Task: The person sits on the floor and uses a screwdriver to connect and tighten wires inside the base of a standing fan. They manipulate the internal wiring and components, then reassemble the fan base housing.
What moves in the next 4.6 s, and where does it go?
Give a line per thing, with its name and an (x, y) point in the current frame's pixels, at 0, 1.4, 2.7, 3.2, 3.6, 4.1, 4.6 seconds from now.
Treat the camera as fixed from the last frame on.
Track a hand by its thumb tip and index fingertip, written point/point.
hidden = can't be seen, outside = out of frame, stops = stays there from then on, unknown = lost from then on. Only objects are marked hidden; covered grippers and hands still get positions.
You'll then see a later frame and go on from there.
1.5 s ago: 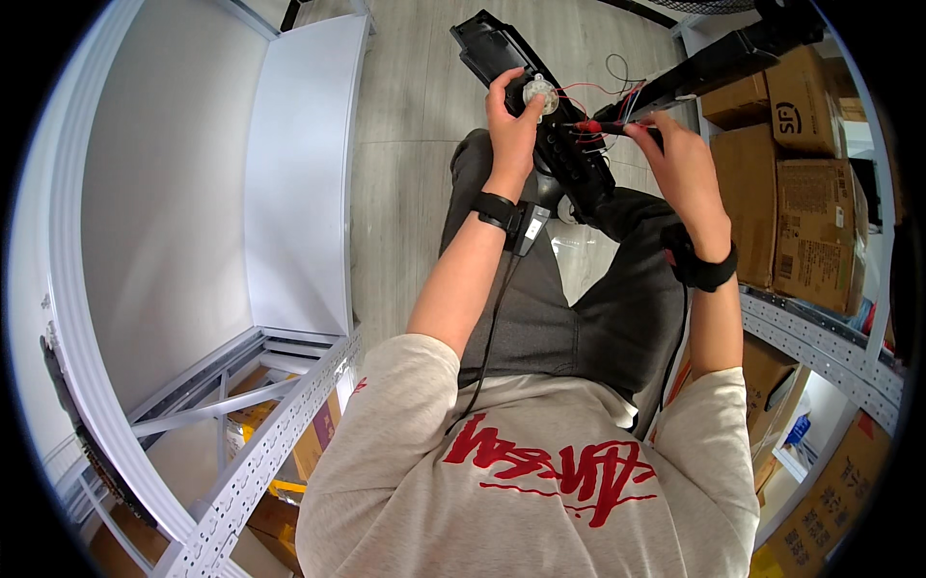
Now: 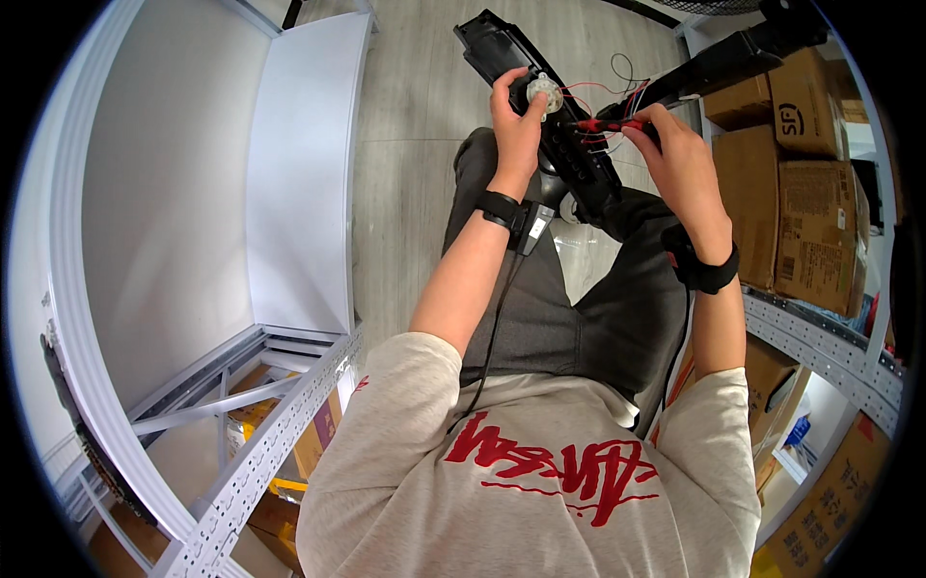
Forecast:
red and black screwdriver: (613, 126) (598, 92) (604, 98) (600, 101) (599, 104) (597, 110) (662, 142)
left hand: (543, 95)/(523, 71) (546, 99)/(471, 64) (523, 83)/(532, 86) (515, 83)/(528, 84) (513, 82)/(525, 84) (509, 82)/(522, 83) (535, 87)/(505, 62)
right hand: (626, 127)/(645, 123) (619, 101)/(630, 91) (634, 111)/(639, 99) (630, 118)/(633, 106) (629, 121)/(631, 106) (625, 123)/(624, 114) (686, 153)/(690, 146)

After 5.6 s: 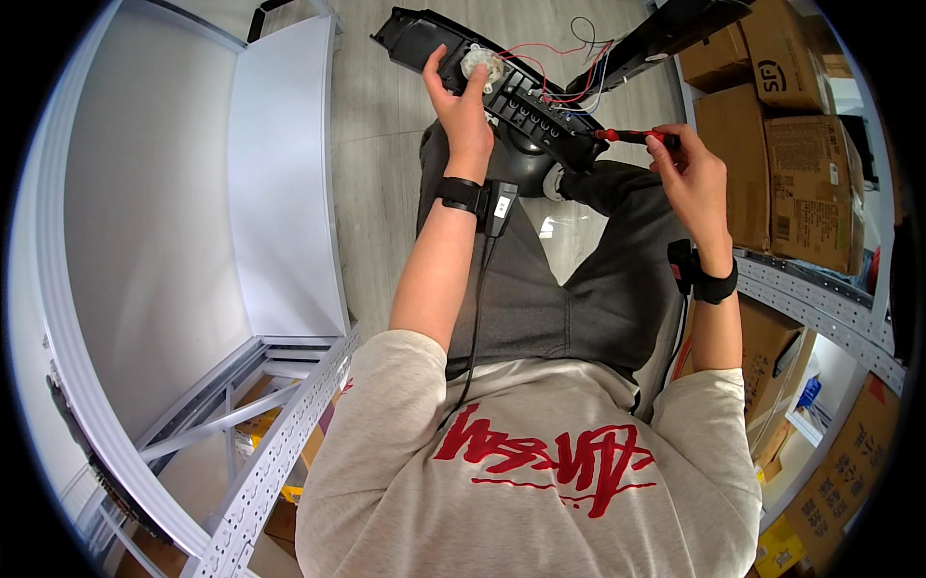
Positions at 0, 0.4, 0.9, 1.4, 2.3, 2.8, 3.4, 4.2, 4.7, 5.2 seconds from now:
red and black screwdriver: (631, 136) (655, 138) (644, 142) (625, 145) (618, 146) (618, 144) (613, 144) (614, 149) (608, 147) (603, 148)
right hand: (650, 139)/(657, 135) (679, 141)/(681, 140) (665, 147)/(670, 142) (642, 157)/(651, 145) (627, 145)/(648, 138) (631, 146)/(653, 153) (627, 147)/(650, 151) (631, 150)/(649, 153) (621, 151)/(643, 154) (618, 156)/(635, 154)

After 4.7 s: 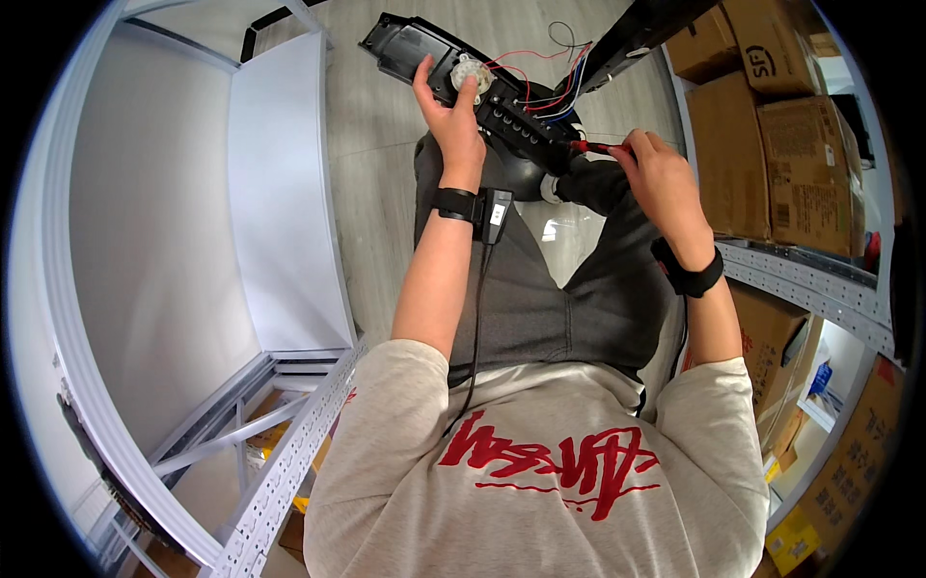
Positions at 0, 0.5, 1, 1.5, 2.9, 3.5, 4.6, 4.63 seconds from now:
red and black screwdriver: (599, 147) (594, 148) (595, 149) (593, 146) (696, 64) (621, 23) (634, 71) (634, 72)
black fan control panel housing: (483, 91) (487, 91) (485, 92) (483, 93) (542, 25) (572, 14) (590, 6) (592, 5)
left hand: (475, 79)/(432, 55) (482, 79)/(434, 53) (480, 81)/(433, 54) (474, 80)/(428, 57) (549, 54)/(522, 14) (578, 43)/outside (584, 43)/outside (585, 42)/outside
right hand: (612, 150)/(635, 151) (610, 155)/(627, 152) (611, 153)/(630, 157) (605, 147)/(629, 156) (689, 78)/(678, 61) (614, 38)/(604, 36) (640, 51)/(632, 48) (639, 50)/(631, 48)

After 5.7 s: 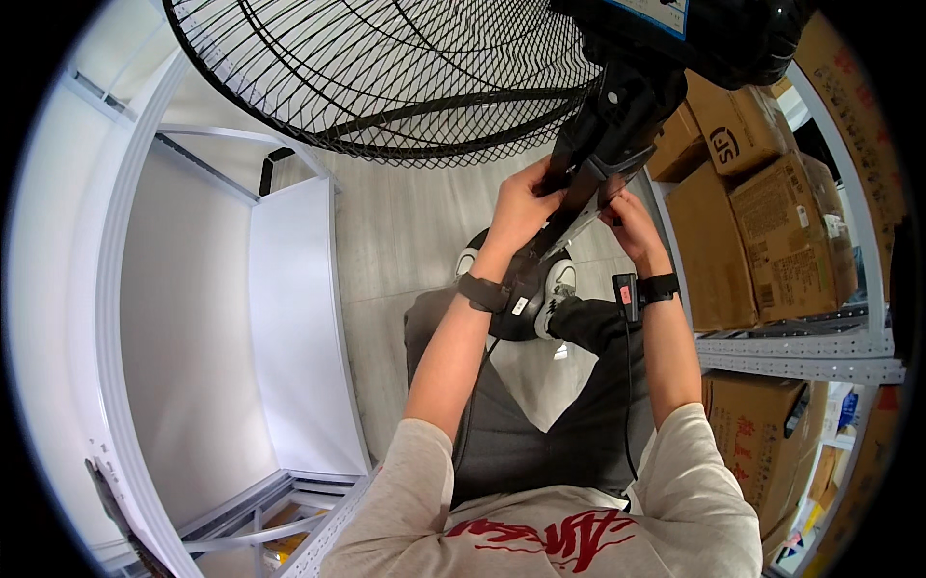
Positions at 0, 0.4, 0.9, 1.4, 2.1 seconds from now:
right hand: (605, 196)/(601, 197) (603, 189)/(591, 186) (609, 186)/(595, 173) (611, 173)/(598, 163) (614, 196)/(602, 187)

